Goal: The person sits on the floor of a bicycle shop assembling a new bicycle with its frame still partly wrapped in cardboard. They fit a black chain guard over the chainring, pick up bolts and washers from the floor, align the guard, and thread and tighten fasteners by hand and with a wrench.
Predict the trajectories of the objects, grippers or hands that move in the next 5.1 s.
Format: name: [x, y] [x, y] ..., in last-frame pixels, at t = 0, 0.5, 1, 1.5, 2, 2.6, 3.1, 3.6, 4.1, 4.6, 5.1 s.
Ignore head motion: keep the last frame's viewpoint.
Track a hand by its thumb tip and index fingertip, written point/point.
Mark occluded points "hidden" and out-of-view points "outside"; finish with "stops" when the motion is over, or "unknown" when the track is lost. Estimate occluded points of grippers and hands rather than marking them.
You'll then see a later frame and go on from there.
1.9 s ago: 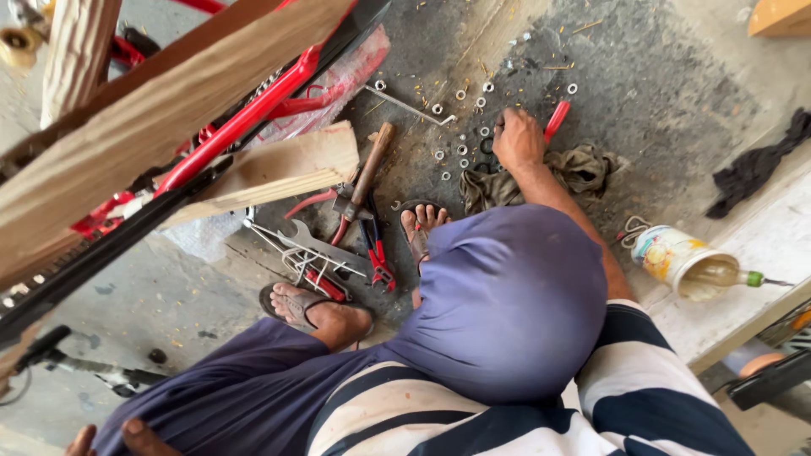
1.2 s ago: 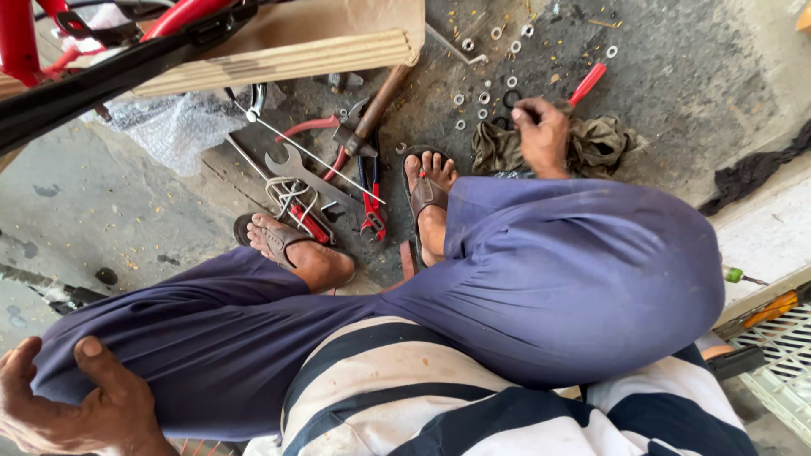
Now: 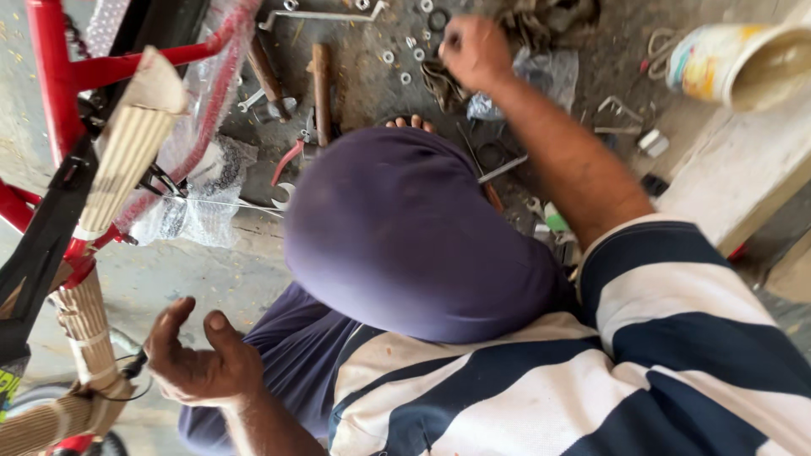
small clear plastic bag: [545, 79] [545, 79] [545, 79] [566, 121] [595, 103] [595, 103] hidden hidden hidden hidden hidden
black chain guard with green lettering: [15, 332] [15, 332] [15, 332] [15, 332] [15, 332] [15, 332] [15, 332] [15, 332] [15, 332] [15, 332] outside
small silver bolt: [452, 42] [375, 375] [286, 388] [254, 384] [270, 371] [285, 350] [353, 359] [280, 347] [238, 308] [114, 374] outside
small metal washer: hidden hidden hidden hidden hidden hidden [365, 304] [281, 313] [239, 307] [117, 373] outside
left hand: [208, 321]/[171, 325] [377, 413]/[368, 404] [288, 385]/[274, 382] [261, 389]/[249, 382] [277, 373]/[260, 376] [293, 346]/[273, 349] [356, 358]/[341, 358] [287, 350]/[277, 349] [247, 331]/[223, 338] [121, 394]/[83, 415] outside
right hand: [435, 43]/[444, 41] [397, 436]/[402, 404] [458, 69]/[478, 42] [588, 87]/[583, 76] [446, 72]/[447, 62] [444, 51]/[440, 34] [369, 298]/[359, 296] [292, 314]/[274, 304] [262, 286]/[246, 280] [132, 337]/[110, 345] outside

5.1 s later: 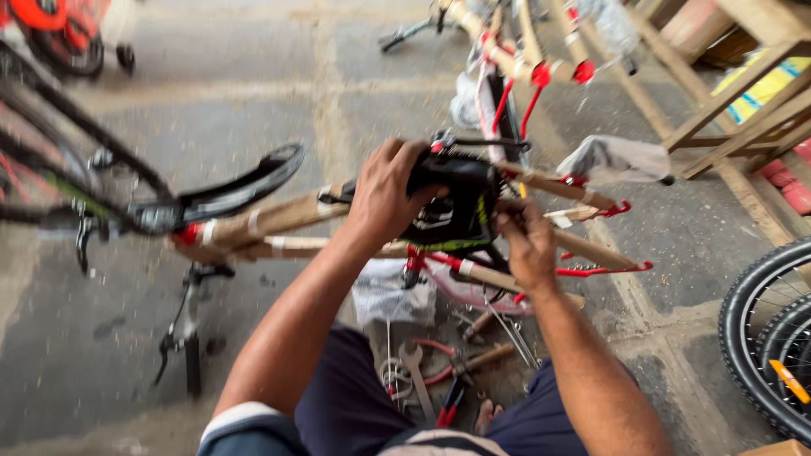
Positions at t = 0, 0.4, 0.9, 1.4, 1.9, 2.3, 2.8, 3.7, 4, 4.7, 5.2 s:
black chain guard with green lettering: [450, 200] [465, 192] [470, 189] [478, 189] [482, 194] [482, 192] [478, 192] stops
small silver bolt: [492, 250] [514, 201] [496, 142] [465, 134] stops
small metal washer: [494, 251] [514, 203] [497, 144] hidden hidden hidden hidden hidden [462, 136] stops
left hand: [443, 189]/[427, 139] [440, 173]/[424, 136] [461, 163]/[447, 127] [463, 163]/[448, 123] [465, 166]/[448, 133] stops
right hand: [504, 217]/[500, 211] [526, 205]/[524, 195] [508, 144]/[505, 137] [472, 131]/[468, 125] [470, 133]/[466, 124] [467, 136]/[461, 123] [463, 139]/[467, 124] [468, 135]/[467, 119] [474, 133]/[471, 122] [461, 136]/[472, 121] [474, 134]/[465, 123]

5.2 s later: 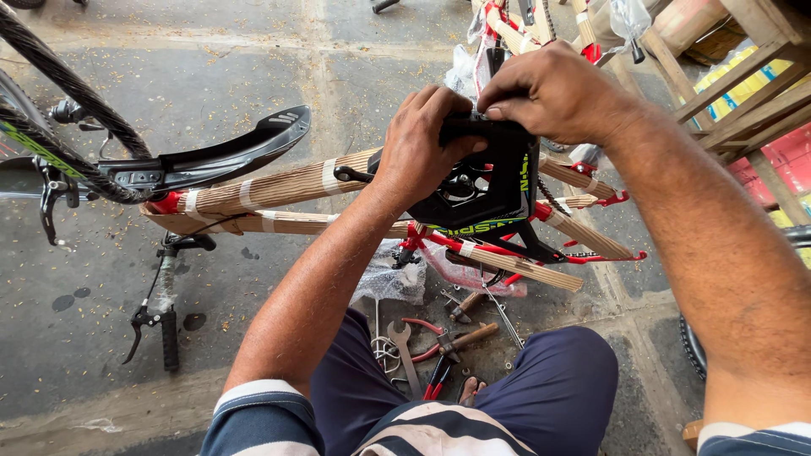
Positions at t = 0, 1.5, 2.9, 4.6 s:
black chain guard with green lettering: [479, 175] [473, 176] [472, 178] [442, 228]
left hand: [481, 145]/[462, 109] [475, 142]/[461, 112] [470, 140]/[458, 110] [433, 271]/[426, 256]
right hand: [494, 114]/[485, 102] [484, 114]/[478, 101] [467, 115]/[481, 101] [548, 434]/[554, 434]

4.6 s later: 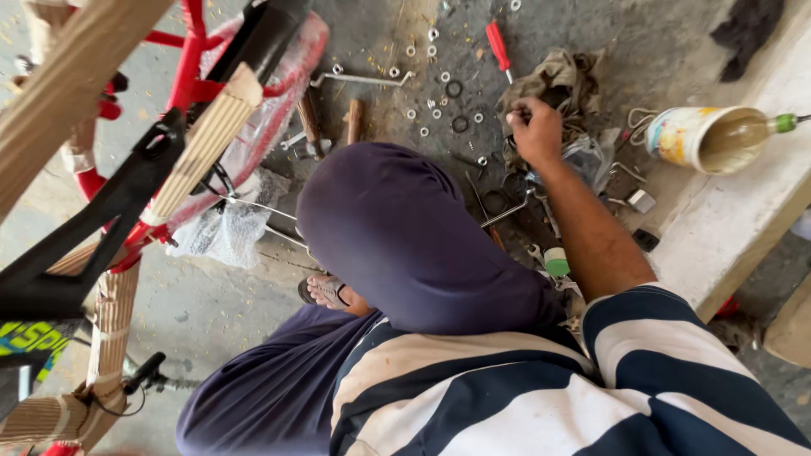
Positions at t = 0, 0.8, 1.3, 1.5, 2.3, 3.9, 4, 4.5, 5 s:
left hand: [126, 370]/[87, 391] [318, 303]/[306, 290] [328, 290]/[318, 273] [328, 284]/[317, 265] [321, 256]/[310, 246] [323, 274]/[317, 252] [313, 281]/[326, 255] [275, 255]/[299, 252] [288, 248]/[288, 233]
right hand: [504, 108]/[510, 100] [447, 99]/[447, 94] [481, 135]/[479, 128] [475, 160]/[471, 153] [720, 152]/[723, 145] unknown

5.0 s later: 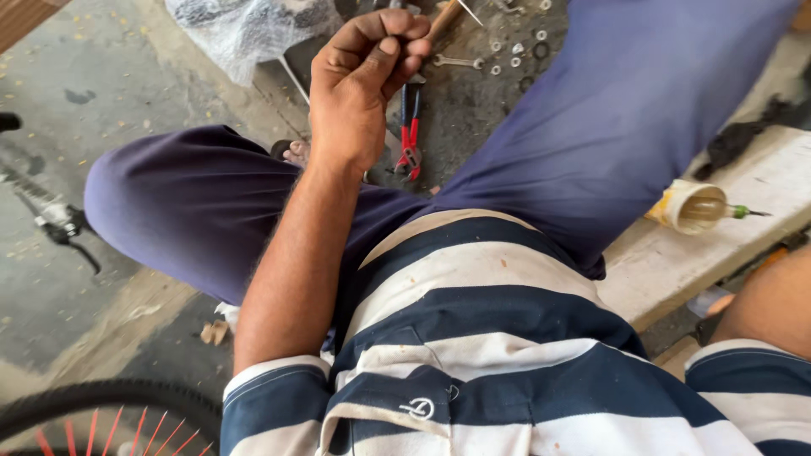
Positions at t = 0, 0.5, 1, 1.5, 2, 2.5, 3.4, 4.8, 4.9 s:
left hand: [386, 43]/[401, 26] [347, 101]/[353, 95] [368, 60]/[356, 63] [392, 33]/[388, 24] [396, 60]/[381, 61] [410, 136]/[403, 93] [370, 121]/[361, 89] [368, 121]/[364, 101] [370, 123]/[365, 104]
right hand: [729, 47]/[734, 32] [529, 142]/[532, 134] [437, 94]/[424, 66] [427, 111]/[408, 83] [463, 134]/[450, 126] [442, 94]/[424, 90] [668, 238]/[668, 230] [671, 247]/[669, 236] [676, 238]/[675, 227]

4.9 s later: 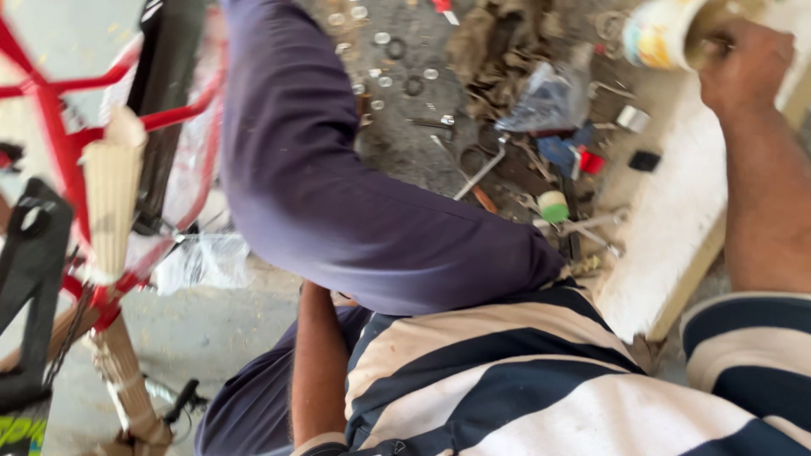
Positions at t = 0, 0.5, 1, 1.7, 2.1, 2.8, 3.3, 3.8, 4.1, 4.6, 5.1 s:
small silver bolt: hidden hidden hidden hidden hidden [373, 435] hidden hidden hidden [131, 414] [108, 442]
left hand: [337, 216]/[323, 203] [345, 229]/[334, 218] [351, 233]/[343, 227] [336, 217]/[334, 211] [315, 260]/[309, 251] [350, 388]/[343, 383] [305, 367]/[295, 361] [294, 356]/[285, 353] [225, 360]/[215, 352] [142, 414]/[121, 424] [114, 444]/[95, 453]
right hand: [726, 49]/[714, 37] [454, 63]/[453, 46] outside [393, 43]/[392, 31] [401, 98]/[401, 87] [381, 423]/[367, 434] [320, 386]/[306, 388] [317, 369]/[296, 370] [293, 360]/[258, 357] [140, 401]/[120, 402] [116, 434]/[98, 431]

